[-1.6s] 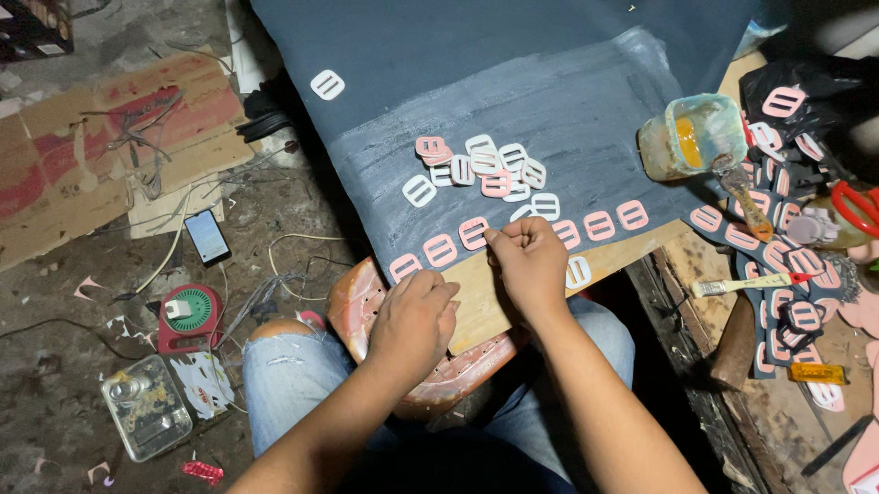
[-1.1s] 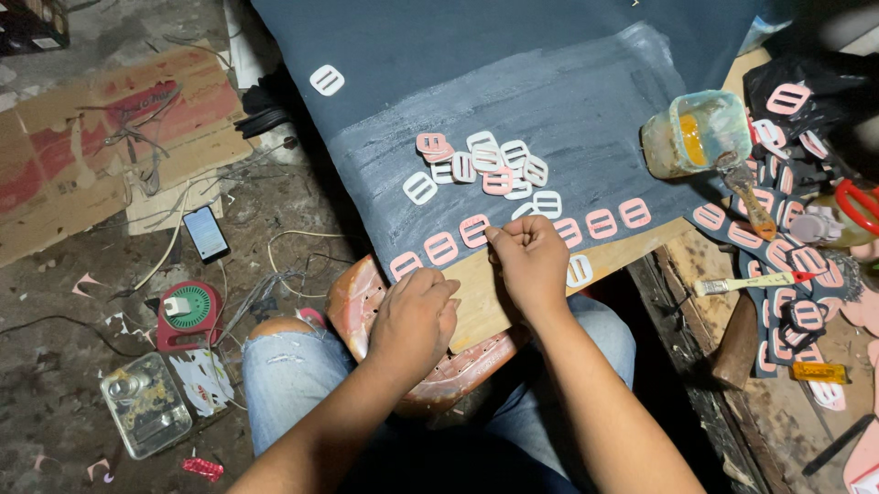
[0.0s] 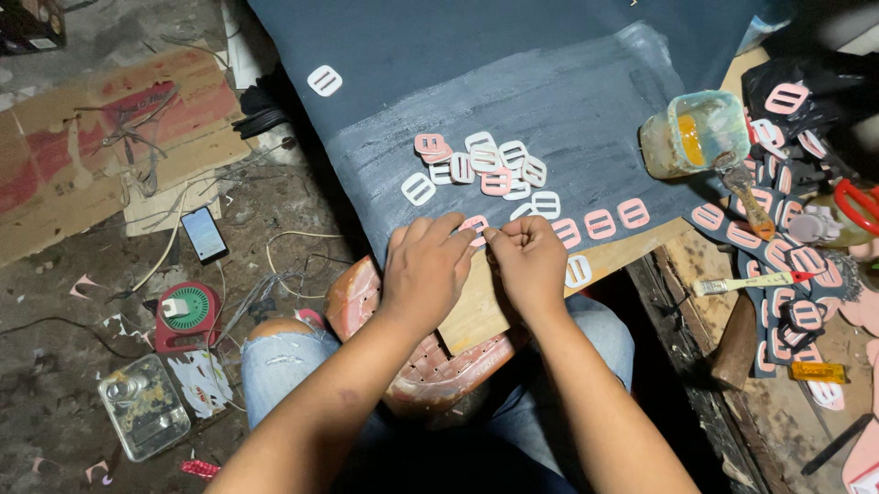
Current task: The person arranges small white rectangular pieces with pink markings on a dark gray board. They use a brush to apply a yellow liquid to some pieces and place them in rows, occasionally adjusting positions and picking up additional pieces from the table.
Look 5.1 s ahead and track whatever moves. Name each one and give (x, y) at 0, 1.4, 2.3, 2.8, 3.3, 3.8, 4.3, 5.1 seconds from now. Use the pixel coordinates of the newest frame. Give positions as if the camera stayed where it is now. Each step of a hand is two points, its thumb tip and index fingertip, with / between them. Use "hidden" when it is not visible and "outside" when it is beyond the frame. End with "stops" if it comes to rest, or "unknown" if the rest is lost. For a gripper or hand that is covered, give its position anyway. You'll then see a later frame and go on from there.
pink and white slotted buckle piece: (545, 204) (527, 212) (546, 234) (537, 214) (507, 217) stops
pink and white slotted buckle piece: (523, 213) (504, 223) (505, 226) (478, 259) (476, 267) (477, 268) (477, 268) (477, 275)
left hand: (471, 253)/(474, 234) (470, 253)/(473, 239) (503, 247)/(507, 206) (468, 261)/(477, 234) (468, 268)/(476, 240) stops
right hand: (489, 230)/(503, 235) (544, 219)/(540, 217) (559, 245)/(558, 234) (551, 218)/(555, 213) (522, 215)/(525, 216) (522, 216)/(525, 218) (522, 215)/(527, 216) (509, 251)/(508, 236)

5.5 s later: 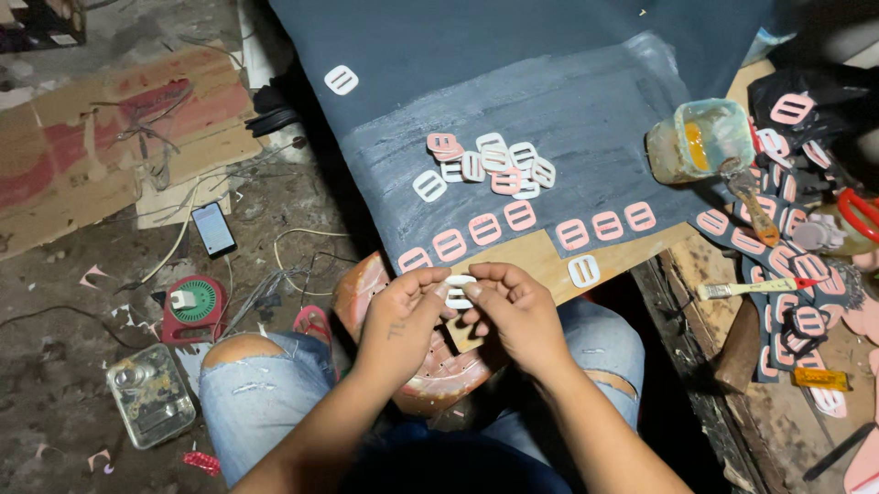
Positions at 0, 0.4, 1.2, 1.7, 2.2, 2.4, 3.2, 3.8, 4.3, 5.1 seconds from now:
pink and white slotted buckle piece: (460, 291) (450, 249) (417, 233) stops
pink and white slotted buckle piece: (429, 185) (429, 185) (429, 185) (429, 185) (429, 185) (429, 185) (429, 185) (429, 185) (433, 175) (442, 212)
left hand: (442, 290)/(450, 275) (407, 276)/(405, 253) (398, 241)/(407, 242) (398, 241)/(409, 243) (397, 241)/(410, 243) (397, 241)/(410, 245) (391, 238)/(406, 243) (409, 234)/(416, 243) (403, 227)/(398, 228) (404, 222)/(413, 202)
right hand: (475, 287)/(468, 275) (463, 251)/(462, 236) (428, 226)/(435, 215) (425, 227)/(441, 215) (425, 226)/(441, 213) (425, 225)/(441, 213) (424, 223)/(443, 215) (432, 218)/(452, 187) (447, 183)/(452, 178) (458, 205)/(468, 205)

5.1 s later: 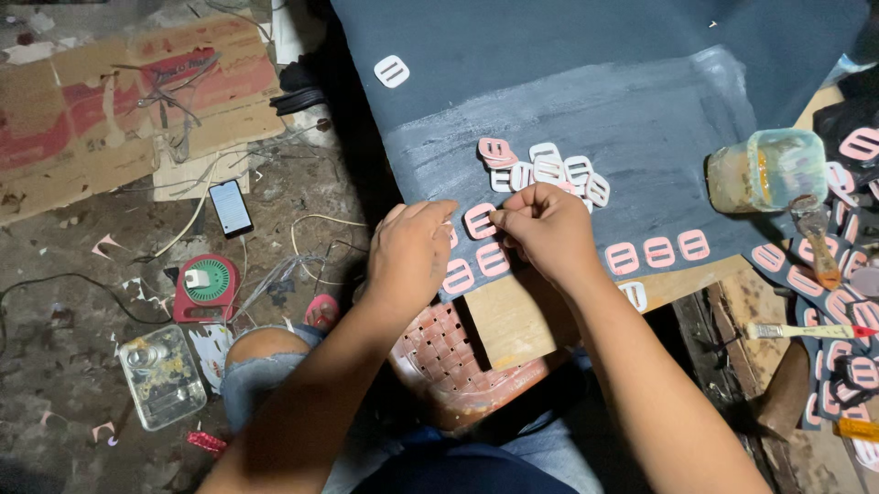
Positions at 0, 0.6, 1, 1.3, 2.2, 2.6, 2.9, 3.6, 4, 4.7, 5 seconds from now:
white slotted buckle piece: (577, 169) (577, 169) (577, 169) (577, 169) (577, 169) (577, 169) (577, 169) (569, 166) (565, 165) (619, 149) (625, 148)
left hand: (441, 227)/(452, 206) (444, 234)/(456, 211) (443, 234)/(456, 211) (446, 239)/(470, 213) (472, 234)/(468, 228) (509, 209)/(518, 169) (509, 189)/(524, 157) (471, 176)/(467, 126) (451, 127)/(448, 122) (453, 135)/(447, 123) (451, 136)/(447, 122)
right hand: (497, 213)/(506, 213) (492, 216)/(503, 217) (491, 214)/(502, 216) (489, 215)/(502, 215) (512, 467)/(518, 459) (498, 463)/(506, 460) (512, 454)/(518, 451) (535, 216)/(563, 147) (562, 173)/(571, 149) (618, 148)/(643, 129) (533, 174)/(548, 122)

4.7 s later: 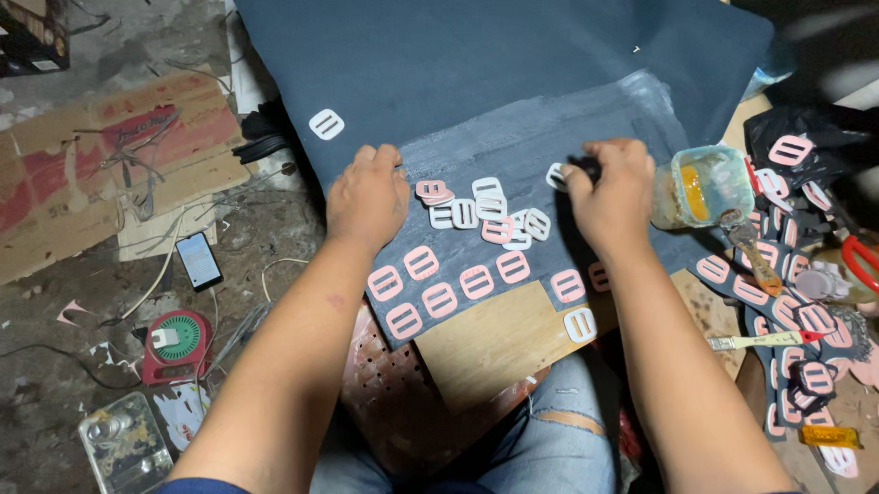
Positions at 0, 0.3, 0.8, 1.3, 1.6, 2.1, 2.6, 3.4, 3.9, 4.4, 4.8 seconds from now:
pink and white slotted buckle piece: (437, 196) (437, 196) (437, 196) (437, 196) (437, 196) (436, 193) (445, 164) (427, 165) (425, 162) (442, 168) (470, 244)
pink and white slotted buckle piece: (442, 215) (442, 215) (442, 215) (442, 215) (442, 215) (441, 212) (460, 175) (461, 194) (515, 208) stops
pink and white slotted buckle piece: (431, 188) (431, 188) (431, 188) (431, 188) (431, 188) (430, 187) (443, 158) (445, 186) (505, 189) stops
bunch of white and pink buckle pieces: (497, 217) (485, 208) (501, 201) (530, 131) stops
left hand: (400, 175)/(394, 164) (399, 176)/(394, 163) (401, 178)/(395, 164) (402, 179)/(395, 166) (404, 176)/(398, 165) (404, 175)/(398, 166) (420, 181)/(408, 148) (417, 183)/(415, 168) (410, 181)/(415, 158) (418, 178)/(411, 134) (415, 176)/(408, 145)
right hand: (561, 174)/(582, 153) (481, 207)/(490, 155) (502, 199)/(502, 179) (461, 214)/(459, 182) (473, 165)/(471, 163) (450, 204)/(454, 181) (463, 162)/(455, 152) (461, 188)/(451, 162) (523, 171)/(521, 163) (456, 167)/(457, 160) (481, 233)/(472, 225)

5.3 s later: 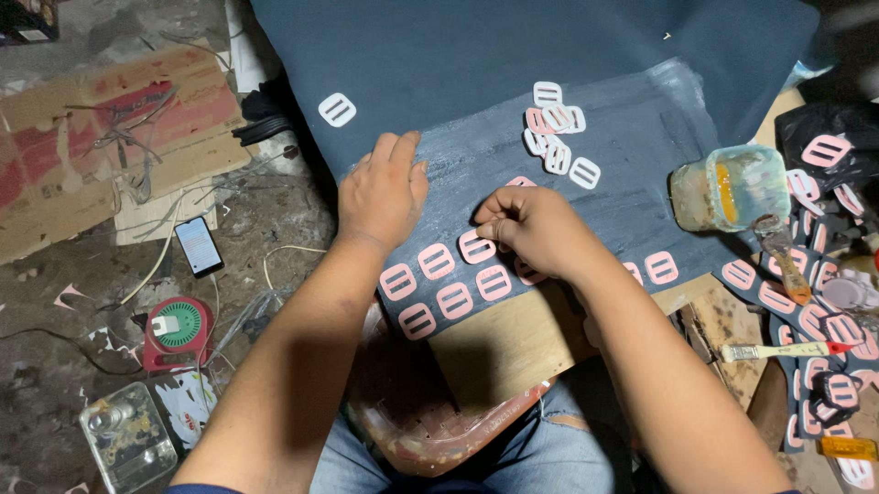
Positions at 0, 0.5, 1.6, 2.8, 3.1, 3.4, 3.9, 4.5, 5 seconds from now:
pink and white slotted buckle piece: (525, 205) (525, 205) (525, 205) (525, 205) (535, 203) (519, 236) (501, 270) (522, 278) (522, 222)
pink and white slotted buckle piece: (521, 184) (521, 184) (521, 184) (521, 184) (528, 192) (510, 229) (489, 278) (474, 291) (459, 298)
left hand: (422, 168)/(413, 136) (420, 167)/(412, 136) (420, 167)/(412, 137) (425, 174)/(425, 153) (419, 165)/(415, 147) (426, 180)/(407, 151) (497, 283)/(487, 227) (465, 267)/(482, 259) (467, 295)/(466, 283)
right hand: (476, 229)/(480, 230) (479, 229)/(486, 225) (478, 229)/(490, 223) (512, 214)/(539, 171) (521, 211)/(548, 183) (500, 244)/(528, 210) (490, 292)/(518, 255) (518, 298)/(529, 282) (532, 221)/(534, 221)

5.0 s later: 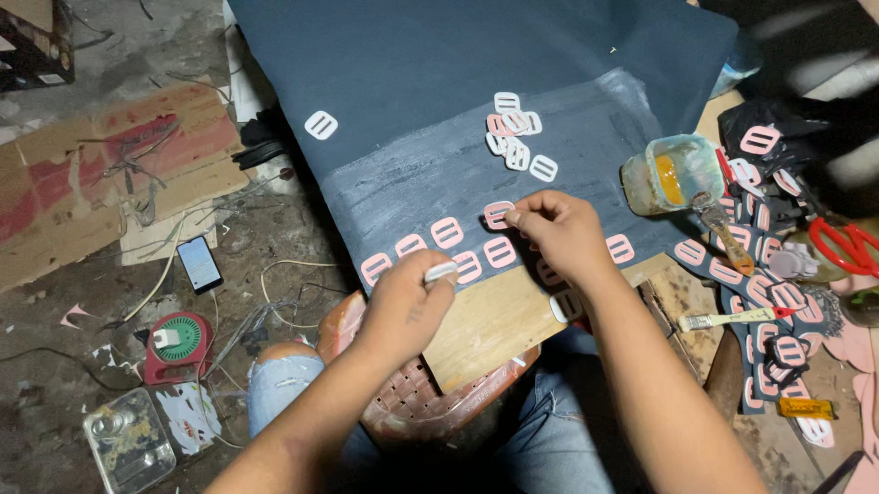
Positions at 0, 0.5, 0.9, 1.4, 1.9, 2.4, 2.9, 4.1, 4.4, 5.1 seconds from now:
pink and white slotted buckle piece: (499, 214) (482, 220) stops
pink and white slotted buckle piece: (441, 272) (463, 297) (454, 281) (459, 251) (471, 254) (478, 250) (561, 233) (524, 239) stops
left hand: (452, 280)/(451, 271) (463, 309)/(463, 296) (459, 292)/(460, 265) (457, 263)/(456, 243) (464, 266)/(469, 235) (479, 260)/(480, 242) (500, 265)/(520, 242) (488, 257)/(491, 232) (487, 258)/(490, 233) (492, 267)/(520, 242)
right hand: (508, 214)/(510, 215) (495, 218)/(498, 221) (494, 217)/(498, 219) (495, 217)/(499, 220) (486, 215)/(496, 212) (508, 231)/(508, 233) (573, 227)/(572, 223) (531, 233)/(544, 219) stops

